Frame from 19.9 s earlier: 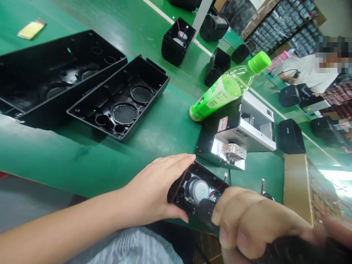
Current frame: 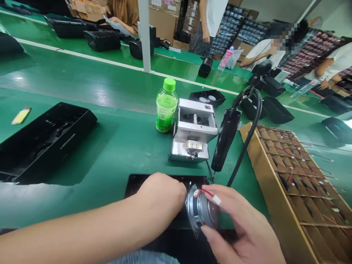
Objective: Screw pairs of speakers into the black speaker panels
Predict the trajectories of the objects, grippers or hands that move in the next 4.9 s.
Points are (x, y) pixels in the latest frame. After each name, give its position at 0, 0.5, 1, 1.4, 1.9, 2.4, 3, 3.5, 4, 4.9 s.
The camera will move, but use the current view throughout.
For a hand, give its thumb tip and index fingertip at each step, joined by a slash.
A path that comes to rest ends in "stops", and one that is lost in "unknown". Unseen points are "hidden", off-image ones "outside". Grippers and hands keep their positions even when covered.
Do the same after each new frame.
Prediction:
black electric screwdriver: (226, 138) (226, 138) (226, 138) (226, 138) (226, 138) (226, 138) (226, 138) (226, 138) outside (316, 177)
round silver speaker with wires: (203, 210) (184, 192) stops
right hand: (209, 224)/(206, 199) (183, 204)/(179, 190) (189, 204)/(180, 193) (187, 206)/(179, 193) (185, 207)/(178, 193) (185, 204)/(178, 194) (185, 203)/(180, 193) (245, 147)/(257, 135) outside/(328, 133) outside/(315, 131)

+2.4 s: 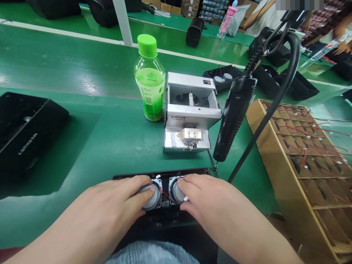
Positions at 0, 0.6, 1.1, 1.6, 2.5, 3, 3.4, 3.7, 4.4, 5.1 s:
black electric screwdriver: (234, 117) (234, 117) (234, 117) hidden hidden outside outside hidden (328, 169) hidden
left hand: (140, 200)/(154, 194) (139, 198)/(153, 198) (132, 203)/(150, 188) unknown
right hand: (184, 203)/(176, 192) (184, 202)/(177, 192) (259, 133)/(275, 115) unknown

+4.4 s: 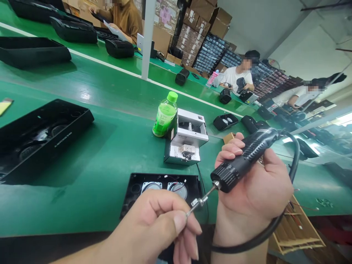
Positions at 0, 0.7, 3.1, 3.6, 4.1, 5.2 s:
black electric screwdriver: (245, 159) (258, 162) hidden (218, 123) (238, 132) (294, 158)
left hand: (200, 209)/(196, 232) (198, 212)/(190, 228) unknown
right hand: (264, 145)/(246, 137) (299, 154)/(261, 138) unknown

